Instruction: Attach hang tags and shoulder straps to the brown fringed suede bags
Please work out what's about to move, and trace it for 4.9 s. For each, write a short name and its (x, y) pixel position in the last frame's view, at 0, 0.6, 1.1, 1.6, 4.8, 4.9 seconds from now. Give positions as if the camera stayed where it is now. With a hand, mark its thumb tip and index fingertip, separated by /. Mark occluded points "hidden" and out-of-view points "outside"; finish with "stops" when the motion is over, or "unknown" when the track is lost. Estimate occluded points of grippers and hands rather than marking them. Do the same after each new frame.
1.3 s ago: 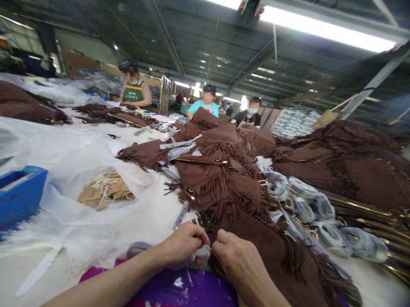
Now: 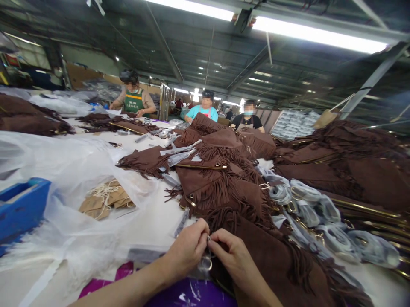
plastic-wrapped wrist strap: (149, 254) (150, 256) (149, 256) (149, 254) hidden (141, 270)
left hand: (205, 236)/(207, 241) (213, 246)/(208, 256) (207, 243)/(205, 251) (205, 241)/(205, 249) (79, 268)/(103, 244) (84, 261)/(104, 242)
right hand: (209, 241)/(210, 253) (210, 233)/(211, 242) (208, 247)/(207, 241) (211, 245)/(209, 237) unknown

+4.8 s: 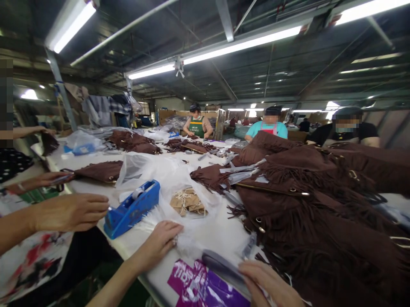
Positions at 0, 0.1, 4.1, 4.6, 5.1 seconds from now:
plastic-wrapped wrist strap: hidden (218, 264) (233, 252) stops

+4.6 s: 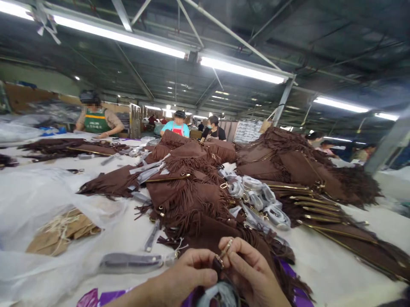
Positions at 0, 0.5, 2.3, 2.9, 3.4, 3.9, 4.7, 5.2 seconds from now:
brown fringed suede bag: (221, 240) (221, 240) (242, 260) (235, 255) (233, 252) (233, 250) (236, 249) (237, 250)
coiled plastic-wrapped shoulder strap: (218, 297) hidden outside outside hidden hidden hidden hidden
left hand: (220, 284)/(221, 276) (204, 257)/(210, 258) (228, 247)/(223, 252) (207, 256)/(212, 254) (206, 239)/(207, 240) (206, 236)/(209, 237) (206, 238)/(206, 237) (205, 240)/(207, 237)
right hand: (233, 255)/(232, 266) (227, 262)/(227, 275) outside (260, 271)/(261, 287) (225, 267)/(226, 279) (213, 248)/(214, 259) (206, 245)/(208, 247) (206, 246)/(205, 249)

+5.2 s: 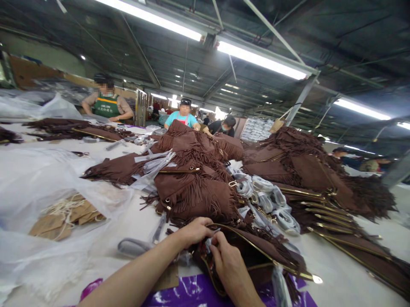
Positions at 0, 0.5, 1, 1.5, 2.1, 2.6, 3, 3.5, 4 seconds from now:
coiled plastic-wrapped shoulder strap: hidden hidden hidden hidden (243, 288) (244, 291) (243, 293) (247, 302) (246, 302)
left hand: (213, 238)/(215, 235) (211, 237)/(214, 234) (217, 232)/(227, 231) (235, 234)/(230, 240) (237, 249)/(236, 255) (240, 252)/(238, 260) (234, 248)/(233, 254) (234, 249)/(228, 255) (231, 251)/(227, 258)
right hand: (214, 244)/(212, 247) (219, 249)/(212, 251) (230, 228)/(226, 234) (241, 217)/(235, 217) (257, 225)/(247, 229) (247, 237)/(239, 237) (246, 239)/(241, 244) (243, 247)/(240, 254) (243, 251)/(239, 257)

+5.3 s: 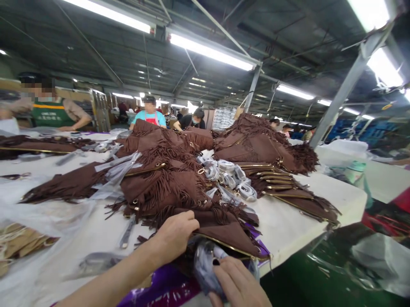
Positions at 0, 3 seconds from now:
brown fringed suede bag: (215, 232) (161, 151)
plastic-wrapped wrist strap: (101, 263) (118, 168)
left hand: (187, 230)/(192, 237) (113, 173)/(111, 175)

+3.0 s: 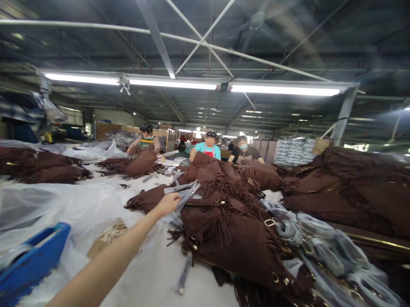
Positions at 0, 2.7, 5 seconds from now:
left hand: (181, 197)/(179, 198) outside/(111, 287) unknown

